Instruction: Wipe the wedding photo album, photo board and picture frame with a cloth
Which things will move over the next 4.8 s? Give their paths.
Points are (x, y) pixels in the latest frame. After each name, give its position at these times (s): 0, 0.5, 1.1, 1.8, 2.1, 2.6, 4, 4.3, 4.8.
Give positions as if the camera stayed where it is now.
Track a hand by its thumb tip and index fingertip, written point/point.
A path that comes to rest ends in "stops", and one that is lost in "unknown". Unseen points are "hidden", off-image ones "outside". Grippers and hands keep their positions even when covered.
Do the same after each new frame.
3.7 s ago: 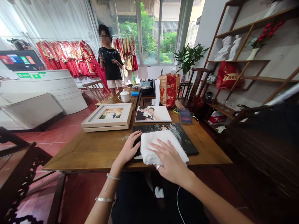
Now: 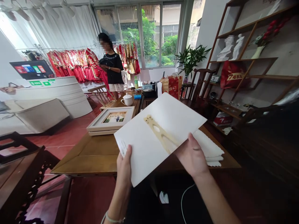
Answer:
folded white cloth: (204, 146) (199, 142) (197, 145) (190, 142) (190, 142) (187, 128) (182, 138) (191, 157) (169, 128)
dark wedding photo board with white back and stand: (159, 134) (144, 155) (158, 147) (159, 144) stops
left hand: (130, 144)/(132, 144) (118, 156)/(118, 155) (138, 143)/(138, 144) (142, 146)/(135, 143) (140, 145)/(135, 139) (146, 146)/(145, 136) stops
right hand: (189, 134)/(173, 127) (198, 154)/(186, 142) (206, 138)/(195, 137) (198, 136)/(192, 134) (200, 135)/(192, 134) (188, 138)/(176, 127) (185, 153)/(167, 140) (199, 177)/(172, 157) (166, 137)/(157, 127)

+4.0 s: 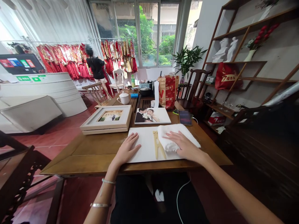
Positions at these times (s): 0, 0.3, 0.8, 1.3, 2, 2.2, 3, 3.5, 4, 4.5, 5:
folded white cloth: (178, 137) (187, 155) (165, 126) (177, 160) (163, 141) (168, 161) (158, 166) (152, 143) (165, 147) (143, 129) (162, 140)
left hand: (140, 145)/(140, 136) (140, 145)/(139, 136) (141, 145)/(141, 135) (140, 145)/(140, 136) (136, 141)/(138, 135) (135, 142)/(137, 136) (132, 139)/(137, 135) (132, 138)/(134, 133) (137, 143)/(139, 138) stops
right hand: (180, 151)/(163, 138) (194, 175)/(168, 155) (162, 136)/(153, 126) (182, 182)/(157, 160) (161, 157)/(146, 144) (171, 179)/(149, 163) (155, 190)/(138, 170) (145, 156)/(139, 142) (161, 160)/(150, 146) (138, 136)/(133, 133) (168, 154)/(151, 143)

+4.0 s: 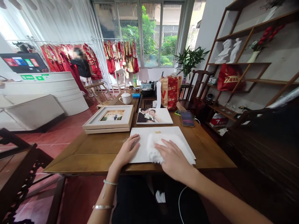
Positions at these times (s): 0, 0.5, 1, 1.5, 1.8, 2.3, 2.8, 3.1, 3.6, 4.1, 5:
folded white cloth: (169, 148) (147, 129) (166, 140) (175, 129) (179, 137) (184, 145) (181, 135) (192, 158) (178, 128) (189, 155) (186, 158)
right hand: (165, 161)/(154, 147) (141, 136)/(136, 134) (172, 155)/(154, 144) (173, 138)/(162, 128) (178, 151)/(163, 137) (190, 156)/(169, 146) (182, 148)/(167, 135) (197, 179)/(174, 160) (174, 137)/(165, 126) (193, 173)/(172, 153) (176, 177)/(167, 154)

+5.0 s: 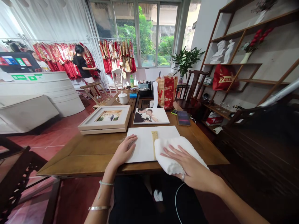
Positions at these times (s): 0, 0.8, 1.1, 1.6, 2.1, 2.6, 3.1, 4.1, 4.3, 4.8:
folded white cloth: (180, 156) (173, 142) (177, 150) (162, 131) (163, 153) (155, 129) (156, 150) (159, 142) (148, 143) (160, 142)
left hand: (135, 144)/(139, 138) (137, 143)/(140, 138) (137, 143)/(140, 138) (137, 143)/(140, 138) (137, 143)/(140, 138) (137, 143)/(140, 138) (134, 144)/(138, 139) (132, 140)/(137, 138) (131, 138)/(134, 133) (136, 144)/(138, 139)
right hand: (170, 174)/(161, 153) (161, 153)/(155, 137) (175, 166)/(161, 151) (149, 138)/(148, 127) (162, 173)/(146, 156) (144, 139)/(141, 128) (160, 168)/(141, 154) (153, 153)/(145, 142) (138, 156)/(135, 141) (156, 149)/(151, 147)

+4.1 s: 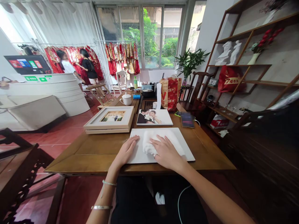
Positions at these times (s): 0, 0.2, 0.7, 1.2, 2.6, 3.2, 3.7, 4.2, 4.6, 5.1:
folded white cloth: (163, 144) (152, 145) (164, 144) (145, 131) (174, 129) (186, 160) (174, 132) (180, 150) (166, 129) (170, 156)
left hand: (136, 141)/(140, 139) (135, 139)/(138, 134) (140, 145)/(142, 140) stops
right hand: (156, 155)/(149, 143) (142, 158)/(139, 142) (159, 151)/(155, 149) (139, 138)/(134, 132) (171, 137)/(163, 127) (194, 181)/(168, 159) (168, 141)/(160, 129) (186, 165)/(167, 148) (156, 137)/(154, 126) (172, 175)/(155, 156)

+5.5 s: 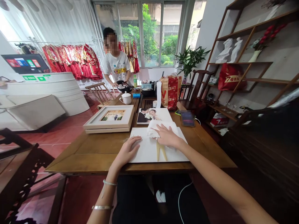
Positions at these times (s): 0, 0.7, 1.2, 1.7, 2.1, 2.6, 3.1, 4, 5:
folded white cloth: (163, 130) (162, 135) (158, 156) (160, 134) (145, 159) (159, 136) (146, 129) (160, 132) (173, 132)
left hand: (140, 145)/(143, 140) (138, 143)/(141, 138) (134, 144)/(140, 138) (135, 144)/(140, 138) (131, 138)/(137, 136) (135, 141)/(140, 139) (136, 144)/(141, 140) stops
right hand: (155, 139)/(151, 129) (160, 145)/(153, 135) (153, 177)/(141, 158) (151, 143)/(149, 132) (134, 177)/(130, 156) (153, 144)/(149, 136) (141, 136)/(136, 128) (152, 142)/(147, 130) (163, 140)/(159, 128)

